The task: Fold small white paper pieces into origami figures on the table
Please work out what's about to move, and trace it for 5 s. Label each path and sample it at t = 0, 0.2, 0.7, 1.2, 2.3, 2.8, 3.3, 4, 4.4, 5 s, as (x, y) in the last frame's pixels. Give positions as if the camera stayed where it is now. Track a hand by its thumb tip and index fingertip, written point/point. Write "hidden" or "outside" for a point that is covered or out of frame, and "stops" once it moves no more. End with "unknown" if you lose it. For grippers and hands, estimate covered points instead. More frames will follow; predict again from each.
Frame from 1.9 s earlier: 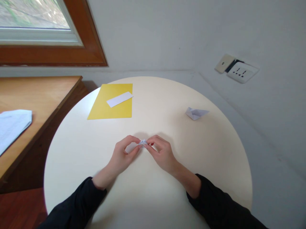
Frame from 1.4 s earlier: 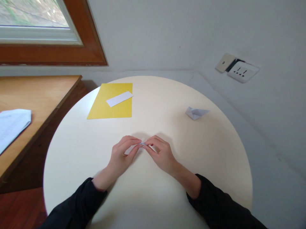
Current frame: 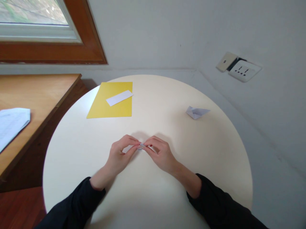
white origami crane: (142, 146) (142, 146) (142, 145) (143, 144) (140, 144) (138, 142) (136, 140) (139, 142) stops
left hand: (139, 145)/(140, 147) (139, 145)/(140, 147) (142, 147)/(141, 143) (141, 145)/(141, 147) (143, 141)/(143, 150) (139, 137)/(137, 149) (137, 135)/(134, 143) (140, 137)/(139, 149) (140, 139)/(142, 145) (141, 139)/(142, 144)
right hand: (143, 146)/(142, 149) (143, 146)/(142, 150) (143, 146)/(143, 148) (145, 144)/(143, 145) (141, 146)/(144, 154) (146, 144)/(141, 155) (148, 141)/(142, 154) (147, 144)/(145, 154) (146, 148)/(145, 156) (143, 144)/(144, 152)

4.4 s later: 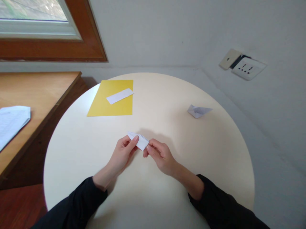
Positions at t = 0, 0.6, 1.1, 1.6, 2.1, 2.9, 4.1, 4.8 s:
white origami crane: (141, 142) (140, 141) (141, 147) (141, 143) (144, 145) (145, 148) stops
left hand: (140, 137)/(143, 144) (141, 137)/(143, 143) (138, 150)/(147, 139) (140, 142)/(142, 147) (144, 145)/(143, 151) (147, 146)/(143, 153) (147, 148)/(143, 155) (150, 149)/(149, 150)
right hand: (147, 147)/(146, 155) (144, 143)/(145, 151) (147, 148)/(144, 157) (153, 139)/(156, 143) (151, 147)/(154, 135) (151, 144)/(151, 140) (152, 145)/(153, 149) (151, 147)/(148, 150)

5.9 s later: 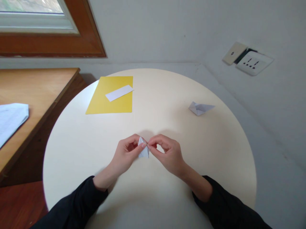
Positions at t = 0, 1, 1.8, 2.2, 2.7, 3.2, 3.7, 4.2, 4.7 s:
white origami crane: (143, 148) (142, 147) (145, 142) (148, 138) (146, 145) (147, 146) (147, 144) (147, 143) (145, 139)
left hand: (148, 144)/(146, 148) (147, 142)/(145, 146) (141, 137)/(143, 141) (145, 139)/(144, 138) (145, 139)/(144, 149) (146, 144)/(145, 151) (147, 147)/(147, 151) (145, 144)/(144, 148) (137, 137)/(137, 142)
right hand: (149, 145)/(149, 147) (143, 147)/(146, 153) (144, 146)/(149, 150) (152, 140)/(155, 143) (147, 145)/(149, 147) (147, 143)/(152, 150) (148, 149)/(154, 150) (149, 144)/(154, 151) (154, 140)/(152, 147)

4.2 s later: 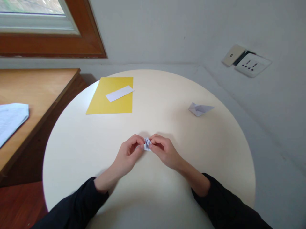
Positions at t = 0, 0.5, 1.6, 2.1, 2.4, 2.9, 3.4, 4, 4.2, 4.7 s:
white origami crane: (147, 144) (145, 140) (143, 142) (142, 145) stops
left hand: (145, 144)/(144, 149) (138, 138)/(137, 143) (132, 133)/(130, 139) (143, 137)/(137, 146) (143, 140)/(141, 155) (141, 136)/(135, 151) (140, 135)/(133, 151) (144, 141)/(143, 154) (144, 138)/(141, 150) (142, 136)/(141, 148)
right hand: (149, 145)/(154, 151) (154, 141)/(152, 148) (148, 143)/(146, 147) (145, 146)/(146, 151) (144, 150)/(140, 157) (145, 150)/(136, 156) (146, 150)/(136, 155) (143, 151)/(139, 158) stops

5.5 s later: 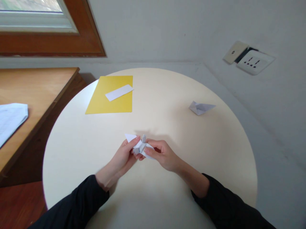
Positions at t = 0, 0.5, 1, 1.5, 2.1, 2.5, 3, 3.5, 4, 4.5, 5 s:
white origami crane: (141, 146) (141, 146) (142, 144) (147, 134) (145, 136) (142, 138) (167, 118) (195, 87) (187, 93) stops
left hand: (142, 136)/(140, 147) (142, 136)/(140, 148) (140, 134)/(133, 151) (135, 130)/(134, 143) (137, 136)/(140, 135) (134, 134)/(138, 135) (134, 132)/(138, 129) (131, 131)/(134, 131) (129, 131)/(133, 131) (109, 121)/(114, 120) (113, 117)/(112, 108)
right hand: (144, 150)/(138, 155) (144, 150)/(137, 156) (145, 147)/(136, 152) (149, 138)/(145, 147) (147, 135)/(150, 147) (150, 138)/(151, 133) (176, 114)/(174, 116) (202, 83)/(200, 83) (195, 94)/(196, 95) (157, 76)/(154, 76) (115, 103)/(112, 89)

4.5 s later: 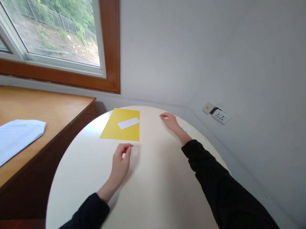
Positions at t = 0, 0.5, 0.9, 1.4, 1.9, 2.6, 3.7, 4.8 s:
white paper strip: (129, 123) (129, 123) (128, 124) (131, 125) (134, 127) (134, 124) (157, 168) (161, 166)
yellow paper sheet: (123, 125) (123, 125) (123, 125) (125, 126) (126, 126) (126, 122) (132, 124) (132, 124)
left hand: (130, 147)/(132, 147) (125, 144)/(124, 136) (125, 144)/(124, 137) (125, 144)/(124, 138) (122, 142)/(118, 137) (126, 142)/(124, 133) (151, 170)/(155, 165) (153, 173)/(155, 173)
right hand: (162, 117)/(159, 116) (126, 131)/(125, 119) (126, 128)/(126, 121) (130, 129)/(131, 122) (133, 127)/(133, 121) (138, 124)/(136, 121) (163, 170)/(160, 169) (163, 172)/(161, 177)

